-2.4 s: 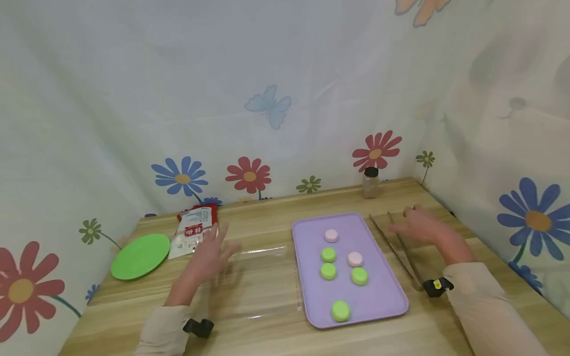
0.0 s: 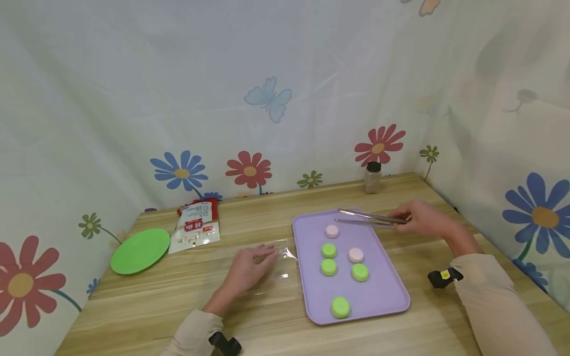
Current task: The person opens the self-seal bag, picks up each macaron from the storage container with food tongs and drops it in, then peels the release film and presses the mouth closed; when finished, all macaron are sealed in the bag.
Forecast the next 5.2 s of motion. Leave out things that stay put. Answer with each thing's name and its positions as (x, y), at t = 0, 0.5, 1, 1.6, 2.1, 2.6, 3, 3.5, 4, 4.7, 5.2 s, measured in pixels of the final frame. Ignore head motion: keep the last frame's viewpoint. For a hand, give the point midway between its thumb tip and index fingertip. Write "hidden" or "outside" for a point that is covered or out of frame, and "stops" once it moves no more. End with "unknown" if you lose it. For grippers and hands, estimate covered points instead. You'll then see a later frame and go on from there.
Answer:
metal food tongs: (374, 219) (370, 229) (356, 231) (307, 247) (282, 243) (287, 240) (334, 240) (370, 240) (366, 238) (296, 250) (282, 250)
pink macaron: (331, 230) (331, 230) (314, 232) hidden hidden hidden hidden hidden hidden hidden hidden
right hand: (382, 223) (377, 230) (364, 232) (317, 247) (288, 245) (298, 242) (343, 240) (379, 239) (375, 238) (307, 249) (288, 253)

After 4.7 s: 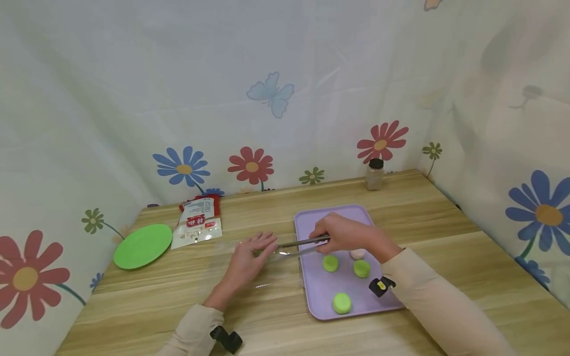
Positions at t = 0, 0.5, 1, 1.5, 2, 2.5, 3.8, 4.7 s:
metal food tongs: (298, 246) (284, 246) (280, 247) (293, 244) (374, 238) (400, 245) (284, 256) (277, 258)
right hand: (309, 246) (290, 250) (280, 251) (303, 244) (383, 240) (410, 244) (296, 250) (287, 253)

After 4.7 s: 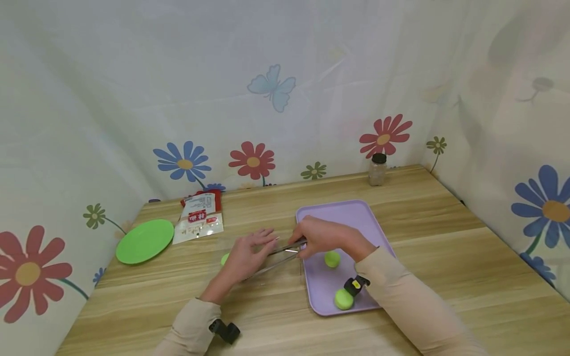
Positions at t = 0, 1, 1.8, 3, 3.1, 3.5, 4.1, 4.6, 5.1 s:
metal food tongs: (279, 254) (367, 238) (367, 238) (290, 240) (290, 239) (289, 238) (348, 233) (405, 246) (398, 246)
green macaron: (332, 258) (332, 258) (328, 247) (256, 247) stops
right hand: (289, 250) (375, 235) (377, 233) (302, 242) (299, 241) (295, 242) (359, 233) (416, 240) (408, 238)

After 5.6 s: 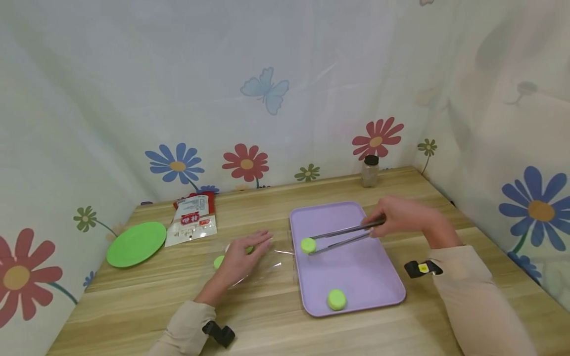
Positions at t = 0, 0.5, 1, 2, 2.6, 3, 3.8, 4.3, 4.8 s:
metal food tongs: (349, 235) (312, 238) (314, 240) (279, 262) (348, 263) (365, 269) (364, 266) (339, 246) (315, 238)
green macaron: (308, 245) (271, 252) (277, 254) (240, 284) stops
green macaron: (337, 300) (337, 300) (337, 300) (337, 300) (337, 300) (337, 300) (328, 288) (297, 255) (273, 248)
right hand: (360, 232) (321, 235) (322, 239) (289, 255) (359, 250) (379, 258) (378, 254) (352, 240) (325, 238)

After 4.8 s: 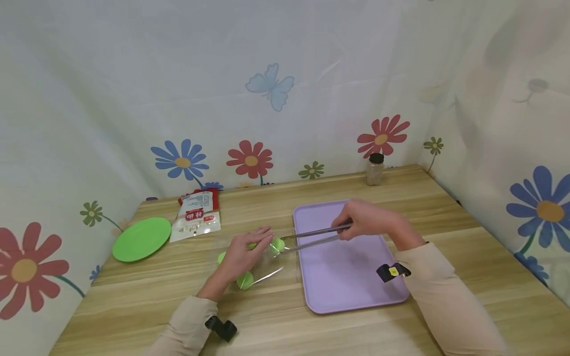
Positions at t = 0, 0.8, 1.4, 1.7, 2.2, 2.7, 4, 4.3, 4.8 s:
metal food tongs: (319, 236) (296, 244) (344, 241) (369, 190) (384, 200) (398, 219) (401, 225) stops
green macaron: (277, 245) (266, 252) (258, 258) stops
left hand: (269, 235) (268, 235) (268, 235) (269, 235) (269, 235) (269, 235) (268, 234) (268, 234) (263, 222)
right hand: (329, 236) (306, 246) (355, 236) (378, 199) (388, 206) (394, 226) (289, 243) (279, 257) (276, 260)

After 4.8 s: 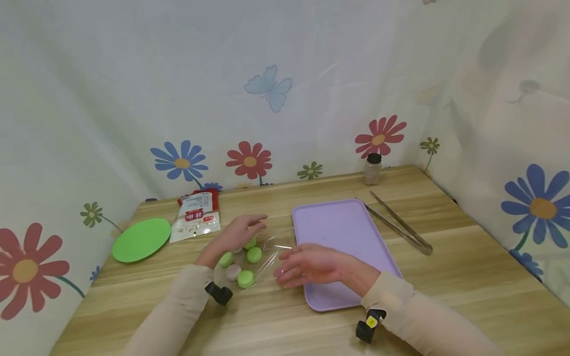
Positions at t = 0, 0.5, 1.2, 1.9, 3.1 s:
clear self-seal bag: (254, 261) (254, 271) (264, 290) stops
pink macaron: hidden (233, 260) (242, 292) stops
green macaron: (225, 259) (229, 274) (253, 307) stops
pink macaron: (233, 271) (242, 285) (274, 298) (278, 299) (277, 294)
green macaron: (250, 242) (246, 252) (248, 275) stops
green macaron: (245, 279) (258, 286) (289, 285) stops
green macaron: (255, 254) (256, 261) (265, 274) stops
left hand: (263, 221) (254, 241) (238, 257) (248, 254) (243, 233)
right hand: (276, 259) (284, 260) (293, 252) (293, 248) (244, 224)

